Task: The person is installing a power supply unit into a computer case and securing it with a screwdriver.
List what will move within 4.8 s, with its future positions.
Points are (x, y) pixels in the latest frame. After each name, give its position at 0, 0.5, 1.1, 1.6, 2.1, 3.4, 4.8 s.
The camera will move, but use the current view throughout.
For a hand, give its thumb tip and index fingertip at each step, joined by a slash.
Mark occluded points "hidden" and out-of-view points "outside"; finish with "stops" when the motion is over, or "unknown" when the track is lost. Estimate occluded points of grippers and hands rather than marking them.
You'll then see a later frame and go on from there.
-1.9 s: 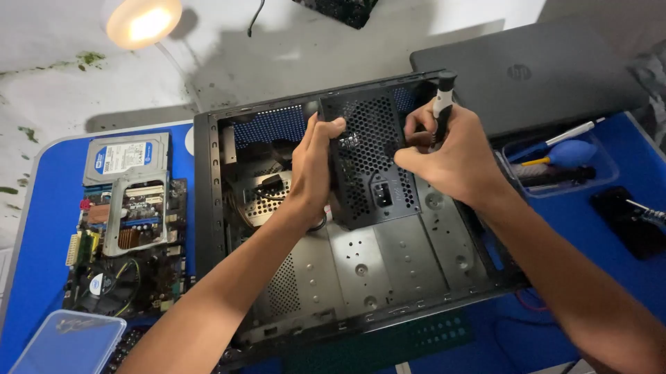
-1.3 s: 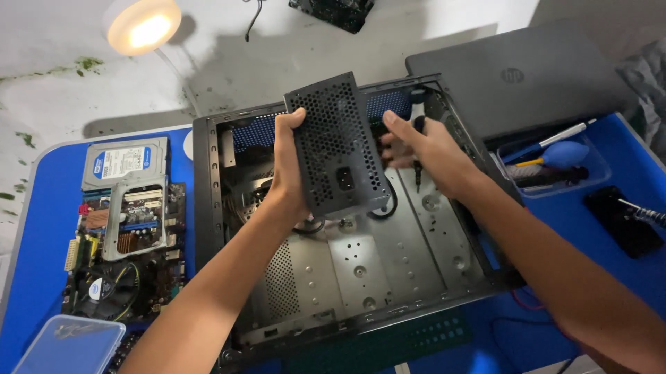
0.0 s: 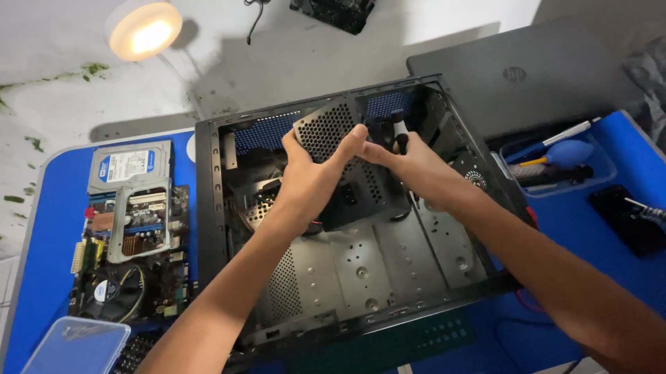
black power supply unit: (349, 166) (346, 165) (346, 165) (343, 169) (340, 176) (352, 162) (333, 163)
black and white screwdriver: (404, 148) (416, 153) (414, 158) (412, 151) (407, 129) (414, 118) (421, 128)
left hand: (364, 128)/(293, 126) (353, 141)/(302, 120) (345, 133)/(305, 100) (345, 145)/(312, 101) (341, 161)/(308, 94) (350, 159)/(320, 121) (316, 165)/(299, 111)
right hand: (360, 142)/(393, 151) (376, 149)/(390, 157) (375, 150)/(391, 162) (362, 143)/(381, 156) (373, 156)/(396, 138) (369, 136)/(403, 132) (389, 104)/(390, 148)

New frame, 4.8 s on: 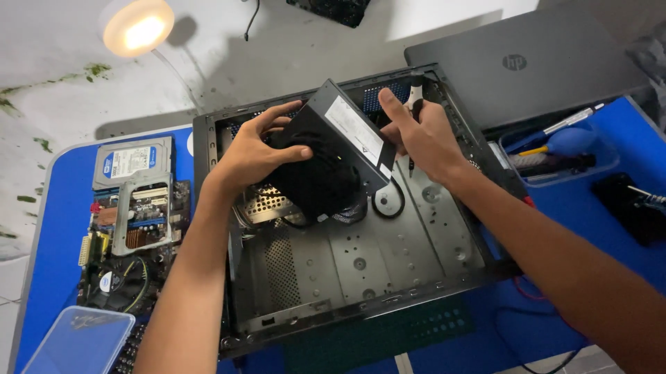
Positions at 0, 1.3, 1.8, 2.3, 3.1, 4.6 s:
black power supply unit: (328, 154) (333, 157) (334, 158) (334, 156) (339, 161) (336, 155)
black and white screwdriver: (414, 116) (419, 120) (412, 121) (411, 118) (405, 115) (400, 117)
left hand: (311, 155)/(294, 103) (306, 174)/(299, 105) (319, 165)/(310, 105) (320, 142)/(307, 111) (340, 116)/(264, 124) (336, 121)/(289, 123)
right hand: (381, 92)/(384, 138) (378, 144)/(402, 138) (382, 150)/(402, 143) (378, 135)/(402, 139) (374, 138)/(395, 137) (364, 137)/(390, 139)

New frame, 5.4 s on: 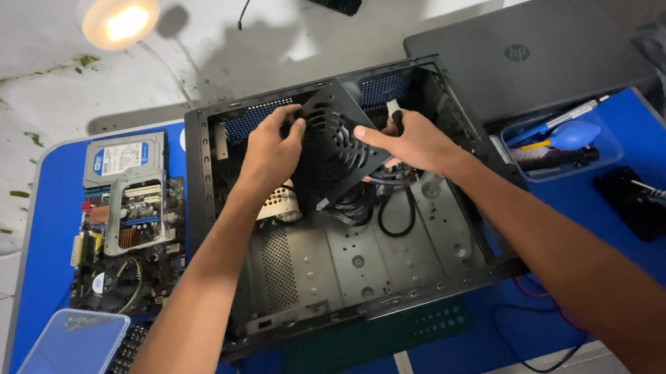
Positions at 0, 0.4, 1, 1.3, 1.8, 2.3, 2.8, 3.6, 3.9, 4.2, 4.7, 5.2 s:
black power supply unit: (338, 143) (342, 148) (350, 150) (354, 149) (366, 153) (367, 158) (360, 155) (366, 155) (371, 159) (377, 162) (389, 170) (393, 172)
black and white screwdriver: (396, 118) (397, 122) (406, 106) (413, 96) (418, 92) (407, 112) (411, 111) (418, 99) (420, 95) (423, 92) stops
left hand: (302, 122)/(300, 109) (291, 140)/(312, 115) (296, 130)/(301, 100) (299, 128)/(299, 97) (310, 130)/(309, 96) (320, 127)/(312, 104) (350, 149)/(314, 127) (363, 173)/(332, 112) (370, 181)/(343, 117) (370, 193)/(353, 123) (371, 216)/(372, 136) (373, 223)/(377, 156)
right hand: (363, 133)/(386, 142) (367, 133)/(391, 142) (371, 136)/(402, 135) (377, 128)/(407, 126) (377, 109)/(411, 122) (359, 91)/(399, 128) (358, 103)/(396, 132) (389, 79)/(379, 106) (377, 93)/(393, 123) (363, 87)/(401, 113) (389, 95)/(398, 127) (390, 94)/(395, 130)

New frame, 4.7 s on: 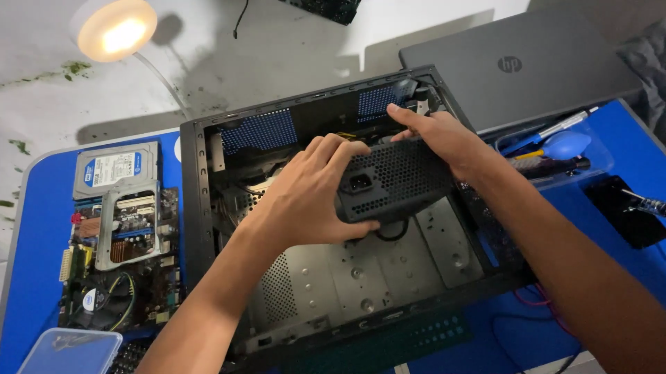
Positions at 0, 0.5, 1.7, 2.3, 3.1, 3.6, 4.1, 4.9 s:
black power supply unit: (387, 184) (391, 185) (380, 189) (381, 187) (380, 185) (378, 182) (361, 169) (352, 165)
left hand: (370, 230)/(370, 151) (372, 238)/(375, 171) (353, 175)/(348, 155) (349, 165)/(348, 150) (356, 184)/(354, 166) (359, 220)/(353, 169) (341, 173)/(323, 134) (316, 141)/(301, 129)
right hand: (386, 109)/(394, 139) (387, 108)/(391, 143) (379, 116)/(408, 145) (377, 117)/(417, 143) (375, 115)/(413, 143) (381, 103)/(393, 141) (385, 95)/(405, 136) (378, 142)/(405, 142)

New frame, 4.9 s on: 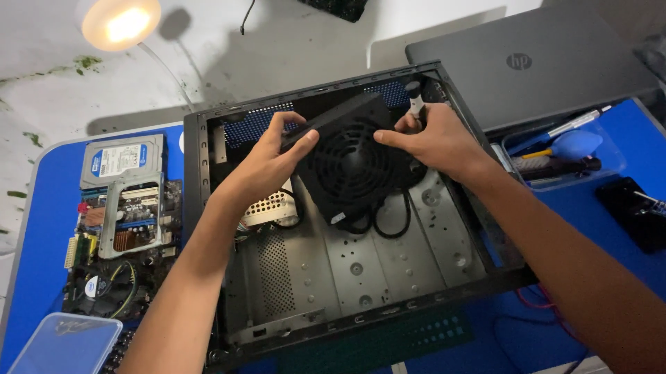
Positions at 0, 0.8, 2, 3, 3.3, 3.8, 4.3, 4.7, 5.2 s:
black power supply unit: (354, 159) (349, 148) (328, 120) (335, 128) (337, 130) (340, 136) stops
black and white screwdriver: (418, 109) (410, 124) hidden hidden hidden hidden hidden hidden hidden
left hand: (317, 133)/(303, 122) (310, 120)/(300, 130) (263, 92)/(278, 109) (266, 100)/(295, 119) (265, 105)/(295, 130) (269, 107)/(302, 142) (272, 105)/(303, 144) (269, 102)/(301, 142) (282, 100)/(309, 139)
right hand: (381, 137)/(409, 137) (379, 152)/(411, 151) (387, 107)/(374, 126) (405, 89)/(406, 157) (406, 86)/(416, 151) (401, 86)/(404, 147) (400, 87)/(396, 146) (401, 87)/(400, 149) (400, 84)/(403, 144)

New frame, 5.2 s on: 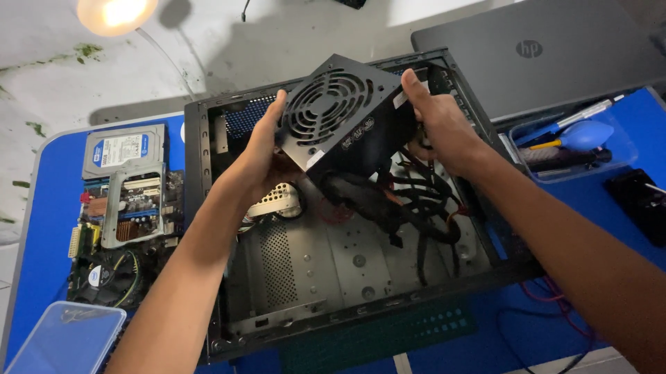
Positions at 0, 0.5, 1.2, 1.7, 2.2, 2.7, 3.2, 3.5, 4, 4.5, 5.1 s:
black power supply unit: (346, 124) (337, 115) (337, 108) (360, 133) (381, 145) (384, 149) (382, 146) (386, 139) (387, 137) (385, 152) (386, 163)
left hand: (284, 89)/(312, 130) (298, 94)/(315, 130) (313, 105)/(281, 80) (348, 156)/(309, 83) (357, 190)/(341, 102) (357, 199)/(349, 114) (357, 193)/(350, 111) (361, 188)/(350, 107) (355, 184)/(349, 114) (350, 199)/(350, 132) (356, 215)/(367, 120)
right hand: (406, 72)/(409, 135) (411, 73)/(423, 131) (411, 81)/(391, 122) (415, 72)/(392, 111) (421, 70)/(393, 113) (410, 76)/(386, 117) (407, 79)/(386, 117) (415, 63)/(392, 106) (416, 66)/(394, 105) (410, 85)/(388, 121) (396, 92)/(396, 129)

